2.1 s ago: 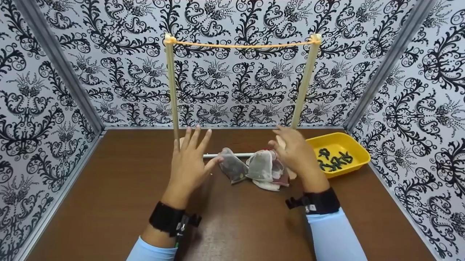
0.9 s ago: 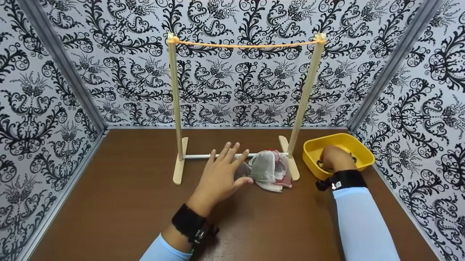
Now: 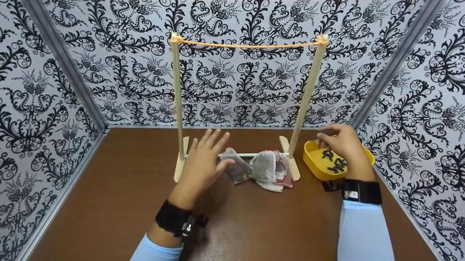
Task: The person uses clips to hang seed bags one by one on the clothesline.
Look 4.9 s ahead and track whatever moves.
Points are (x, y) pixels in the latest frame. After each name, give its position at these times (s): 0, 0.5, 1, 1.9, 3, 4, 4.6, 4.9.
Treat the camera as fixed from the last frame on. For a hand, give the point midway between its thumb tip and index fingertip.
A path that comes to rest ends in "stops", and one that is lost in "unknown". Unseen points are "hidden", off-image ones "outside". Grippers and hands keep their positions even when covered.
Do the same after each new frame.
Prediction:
mesh bag of green seeds: (264, 167) (264, 167) (264, 167) (264, 167) (263, 162) (241, 98) (219, 83) (216, 82)
dark green clip: (320, 141) (264, 139) (231, 150) (230, 150) (224, 151) (198, 76) (197, 37) (195, 45)
left hand: (233, 148) (218, 140) (228, 149) (227, 155) (218, 155) (192, 74) (188, 31) (184, 41)
right hand: (318, 136) (268, 136) (238, 147) (250, 152) (269, 148) (242, 81) (221, 63) (219, 61)

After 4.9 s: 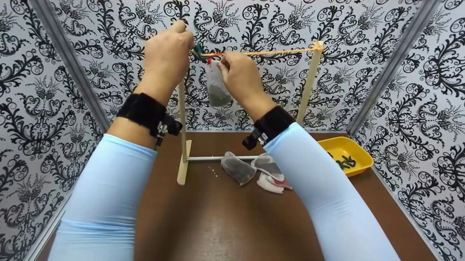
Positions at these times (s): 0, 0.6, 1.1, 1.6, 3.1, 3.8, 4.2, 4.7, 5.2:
mesh bag of green seeds: (218, 86) (213, 85) (214, 91) (214, 98) (216, 103) stops
dark green clip: (198, 52) (203, 58) (207, 64) (211, 73) (214, 78) stops
dark green clip: hidden hidden hidden hidden hidden hidden hidden (312, 139) (260, 139)
left hand: (188, 49) (197, 52) (200, 58) (207, 65) (263, 175) (277, 190) (271, 185) (247, 162) (232, 151)
right hand: (221, 67) (215, 65) (216, 69) (216, 78) (324, 132) (328, 164) (325, 163) (312, 136) (265, 137)

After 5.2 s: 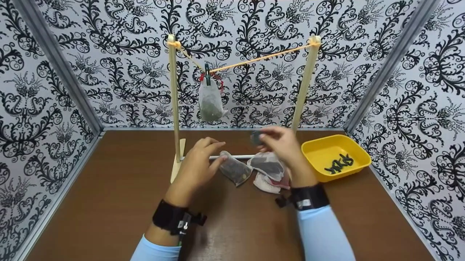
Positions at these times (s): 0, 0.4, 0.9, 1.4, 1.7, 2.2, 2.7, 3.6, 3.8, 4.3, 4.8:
mesh bag of dark seeds: (235, 169) (235, 169) (235, 169) (230, 170) (230, 170) (237, 173) (243, 154) (243, 104) (239, 98) (237, 93) (235, 93)
dark green clip: (256, 138) (234, 150) (232, 154) (223, 150) (223, 151) (222, 151) (223, 150) (220, 69) (220, 64) (222, 67) (225, 65)
left hand: (228, 151) (231, 151) (228, 155) (217, 152) (216, 152) (215, 152) (215, 151) (207, 75) (209, 64) (212, 64) (213, 67)
right hand: (262, 136) (240, 149) (238, 151) (236, 160) (236, 164) (237, 164) (245, 147) (244, 95) (240, 86) (240, 79) (237, 79)

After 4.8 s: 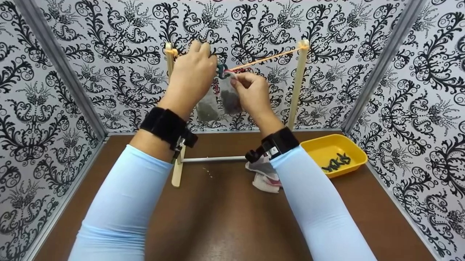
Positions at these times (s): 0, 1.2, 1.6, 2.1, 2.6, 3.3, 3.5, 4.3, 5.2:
mesh bag of dark seeds: (230, 96) (229, 108) (226, 104) stops
dark green clip: (222, 70) (222, 84) stops
dark green clip: hidden hidden hidden hidden hidden hidden hidden (288, 148) (243, 154)
left hand: (208, 72) (178, 166) (178, 174) (178, 172) (178, 175) (178, 175) (178, 175) (179, 172) (192, 162)
right hand: (232, 82) (236, 102) (266, 112) (305, 135) (329, 168) (332, 169) unknown

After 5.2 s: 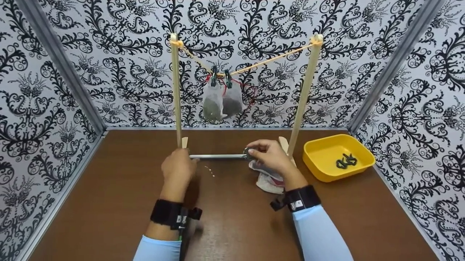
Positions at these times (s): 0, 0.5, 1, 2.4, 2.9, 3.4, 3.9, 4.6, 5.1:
mesh bag of gray seeds: (262, 168) hidden hidden (266, 165) (259, 158) (261, 148) (262, 148) (268, 136) (264, 106)
dark green clip: (248, 153) (239, 160) (237, 161) (223, 158) (221, 158) (220, 158) (218, 158) (222, 160) (237, 151)
left hand: (194, 160) (231, 162) (235, 164) (216, 163) (213, 163) (212, 164) (211, 163) (214, 165) (226, 155)
right hand: (249, 153) (241, 158) (242, 158) (282, 179) (275, 166) (271, 143) (270, 137) (277, 126) (272, 95)

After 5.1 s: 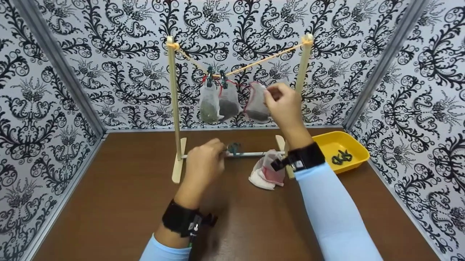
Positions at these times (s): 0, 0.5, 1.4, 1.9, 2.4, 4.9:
mesh bag of gray seeds: (257, 103) (249, 95) (245, 93) (246, 98) stops
dark green clip: (234, 149) (230, 70) (235, 74) stops
left hand: (224, 153) (220, 78) (223, 79) (241, 97) (202, 149) (180, 176)
right hand: (267, 94) (253, 85) (247, 81) (249, 87) (253, 96) (333, 164)

